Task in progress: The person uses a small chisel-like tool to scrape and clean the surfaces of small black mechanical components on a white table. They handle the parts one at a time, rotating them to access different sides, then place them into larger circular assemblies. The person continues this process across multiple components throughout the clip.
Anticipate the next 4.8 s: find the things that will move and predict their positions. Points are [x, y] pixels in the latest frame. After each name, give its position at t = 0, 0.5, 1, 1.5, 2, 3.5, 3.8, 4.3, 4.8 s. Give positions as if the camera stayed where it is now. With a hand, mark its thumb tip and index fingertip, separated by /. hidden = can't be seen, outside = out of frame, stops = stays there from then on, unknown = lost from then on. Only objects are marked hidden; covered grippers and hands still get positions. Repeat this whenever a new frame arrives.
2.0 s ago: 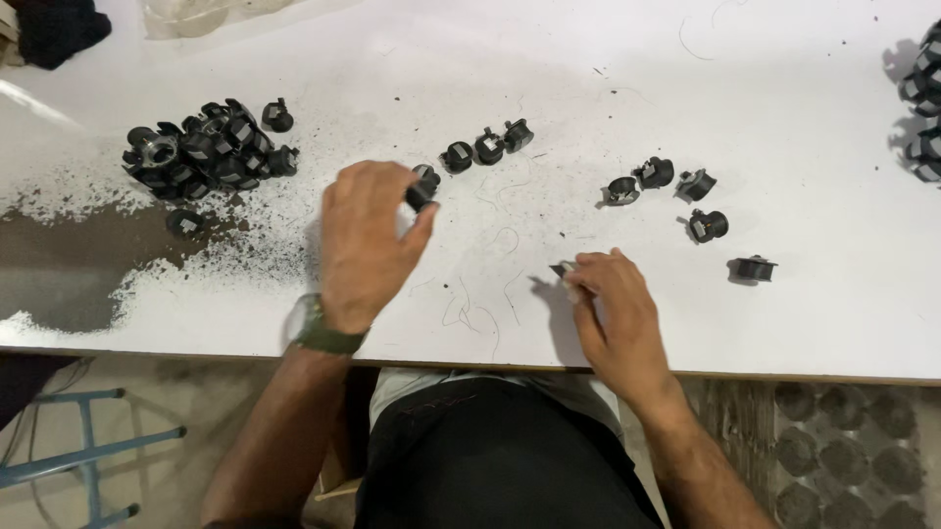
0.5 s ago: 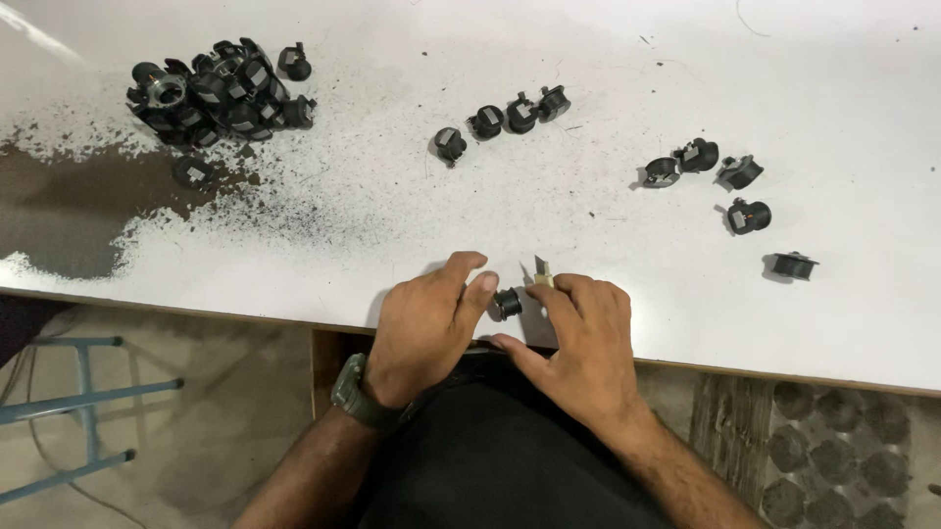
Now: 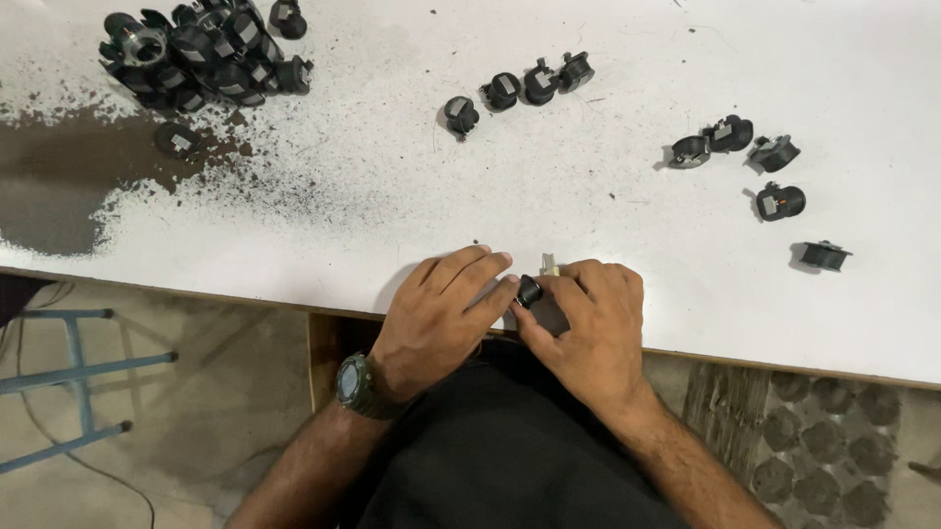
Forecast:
small blade tool with taped handle: [550, 269] [552, 272] [547, 326] [547, 337] [547, 343] [559, 287] [561, 287] [553, 294] [569, 320]
black plastic bobbin: [528, 291] [526, 293] [529, 293] [528, 296] [531, 304] [538, 313] [538, 313] [537, 318] [535, 320]
left hand: [495, 303]/[511, 277] [489, 319]/[490, 300] [512, 318]/[508, 294] [510, 321]/[511, 312] [511, 321]/[507, 314] [528, 311]/[526, 300] [520, 318]/[519, 310] [517, 336]/[519, 325] [512, 332]/[500, 337]
right hand: [518, 311]/[541, 282] [514, 313]/[544, 287] [540, 339]/[556, 325] [537, 334]/[543, 326] [537, 340]/[544, 334] [538, 332]/[547, 300] [536, 331]/[547, 300] [530, 344]/[542, 308] [552, 345]/[559, 334]

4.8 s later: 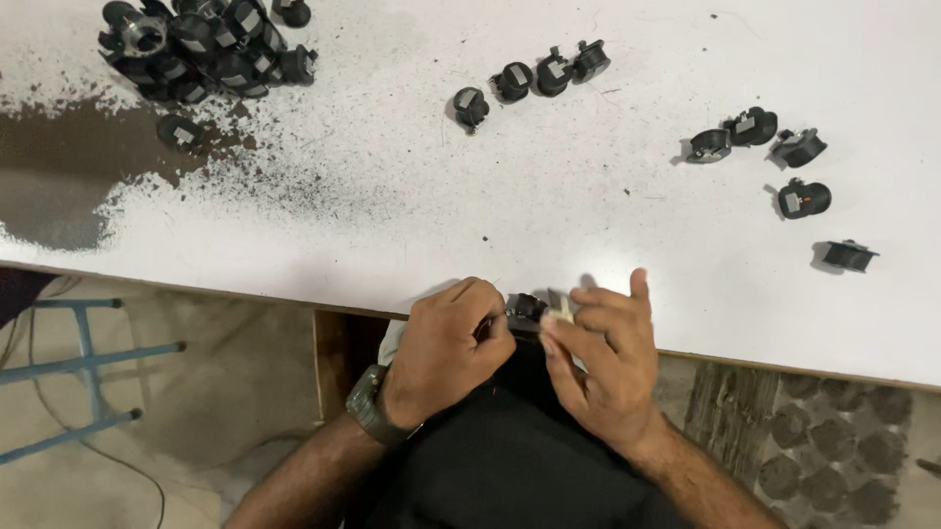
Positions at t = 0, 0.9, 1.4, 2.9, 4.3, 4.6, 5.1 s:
small blade tool with taped handle: [560, 310] [671, 258] [590, 245] [560, 329] [540, 309] [585, 280] [582, 272]
black plastic bobbin: [525, 309] [666, 205] [770, 151] stops
black plastic bobbin: [469, 106] [469, 106] hidden [542, 291] [536, 288] [533, 279] [536, 289]
left hand: [501, 321]/[488, 325] [477, 146]/[433, 117] [542, 256]/[523, 247] [521, 320]/[521, 306] [512, 312]/[515, 305] [518, 295]/[512, 271] [506, 299]/[508, 291]
right hand: [541, 335]/[549, 323] [664, 271]/[676, 258] [554, 307]/[574, 259] [549, 333]/[560, 322] [544, 327]/[537, 320] [556, 324]/[570, 295] [537, 313]/[558, 287]

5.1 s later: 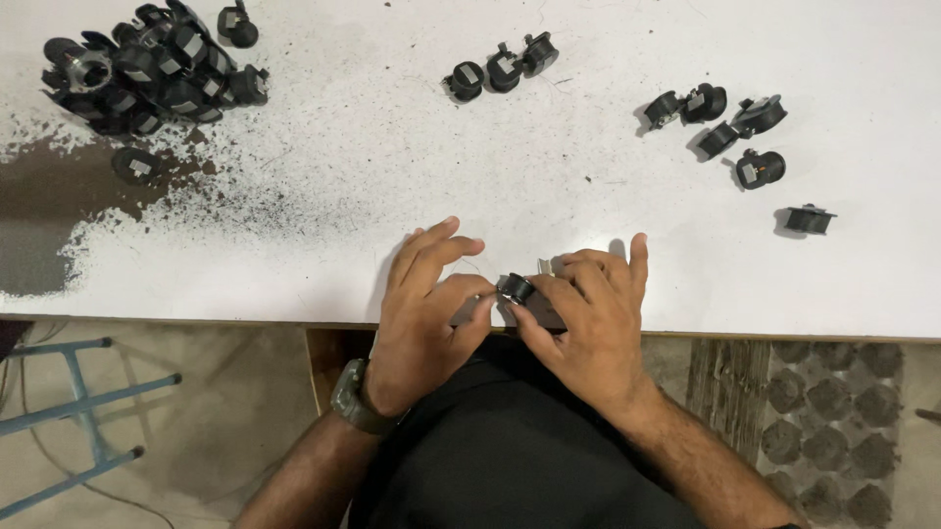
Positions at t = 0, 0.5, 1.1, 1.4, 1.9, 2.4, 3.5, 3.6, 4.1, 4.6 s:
small blade tool with taped handle: [556, 267] [553, 271] [535, 336] [528, 320] [641, 235] [537, 275] [514, 323] [514, 323] [514, 325] [490, 307]
black plastic bobbin: [515, 288] [514, 296] [525, 298] [528, 296] [729, 158] stops
black plastic bobbin: [465, 81] [465, 81] [465, 81] [465, 81] [467, 82] [502, 294] [486, 284] [486, 282] [487, 285] [484, 290]
left hand: [485, 302]/[485, 295] [493, 297]/[491, 291] [503, 317]/[490, 313] [510, 314]/[498, 309] [480, 99]/[458, 63] [511, 322]/[503, 257] [470, 305]/[466, 304] [471, 302]/[467, 306] [475, 305]/[470, 300] [470, 310]/[472, 297]
right hand: [517, 312]/[534, 284] [516, 322]/[531, 289] [523, 336]/[529, 327] [526, 327]/[528, 320] [638, 254]/[637, 241] [513, 323]/[527, 288] [501, 320]/[503, 310] [500, 322]/[500, 309] [504, 322]/[503, 312] [497, 320]/[490, 320]

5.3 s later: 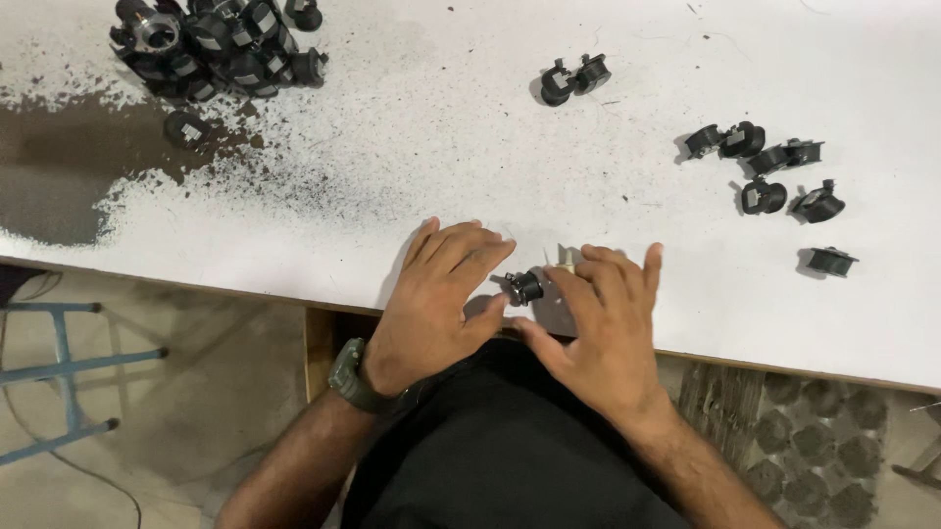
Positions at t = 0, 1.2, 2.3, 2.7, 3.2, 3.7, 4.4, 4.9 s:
small blade tool with taped handle: [566, 260] [551, 276] [574, 280] [550, 332] [545, 321] [542, 318] [544, 318] [559, 304]
black plastic bobbin: [525, 288] [532, 293] [533, 297] [541, 292] [540, 290] [541, 290] [541, 289] [555, 284]
left hand: [498, 302]/[506, 250] [500, 298]/[499, 303] [509, 303]/[510, 301] [524, 311]/[521, 302] [521, 311]/[519, 305] [521, 311]/[521, 304] [521, 312]/[522, 307] [541, 302]/[542, 295]
right hand: [525, 325]/[552, 277] [519, 318]/[539, 289] [549, 318]/[557, 296] [545, 339]/[554, 324] [542, 336]/[548, 326] [543, 337]/[546, 326] [545, 333]/[548, 326] [559, 318]/[562, 310]

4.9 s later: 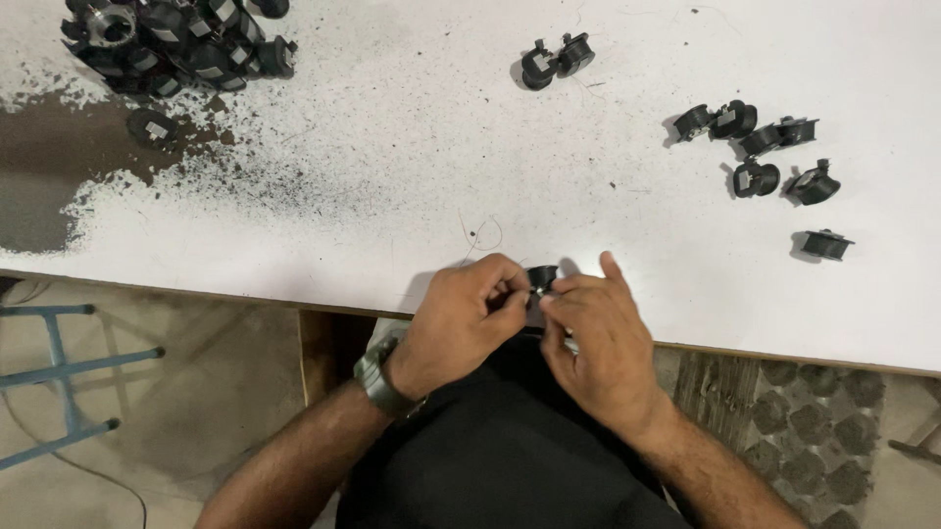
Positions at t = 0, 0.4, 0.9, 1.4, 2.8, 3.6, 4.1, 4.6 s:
small blade tool with taped handle: [547, 298] [671, 232] [565, 257] [584, 262] [527, 321] [575, 294] [556, 268] [550, 272]
black plastic bobbin: [541, 279] [766, 87] stops
black plastic bobbin: [538, 66] [542, 63] [526, 276] [528, 284] [519, 287] [526, 287] [523, 279] [522, 289]
left hand: [528, 297]/[529, 290] [571, 73]/[536, 22] [543, 305]/[522, 260] [511, 305]/[508, 295] [503, 303]/[500, 300] [524, 274]/[519, 242] [491, 296]/[485, 291] [508, 293]/[494, 288]
right hand: [547, 312]/[549, 305] [669, 258]/[674, 241] [527, 329]/[549, 274] [555, 310]/[572, 283] [529, 331]/[532, 326] [549, 336]/[560, 308] [522, 310]/[543, 279] [516, 316]/[537, 288]

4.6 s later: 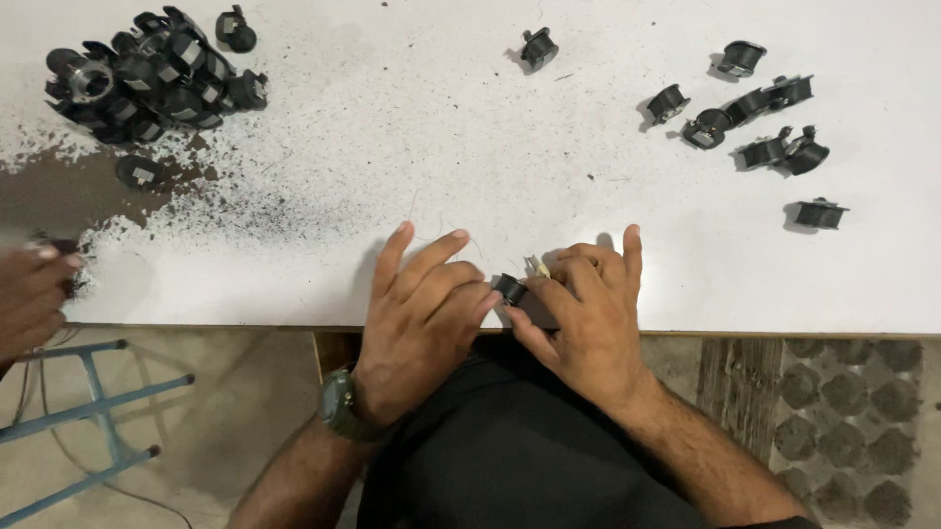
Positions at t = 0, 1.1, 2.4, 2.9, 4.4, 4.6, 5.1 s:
small blade tool with taped handle: [540, 269] [539, 272] [525, 309] [646, 267] [543, 258] stops
black plastic bobbin: [509, 289] [506, 296] [503, 290] [715, 158] stops
black plastic bobbin: [538, 49] [538, 49] [538, 49] [538, 49] [527, 284] stops
black plastic bobbin: hidden [417, 200] [417, 200] [478, 195] [784, 202] stops
left hand: [496, 295]/[481, 291] [478, 306]/[473, 301] [497, 314]/[484, 311] [490, 232]/[474, 186] [497, 310]/[504, 290] stops
right hand: [510, 316]/[528, 286] [510, 322]/[528, 289] [525, 325]/[529, 321] [642, 282]/[660, 273] [521, 309]/[533, 274] stops

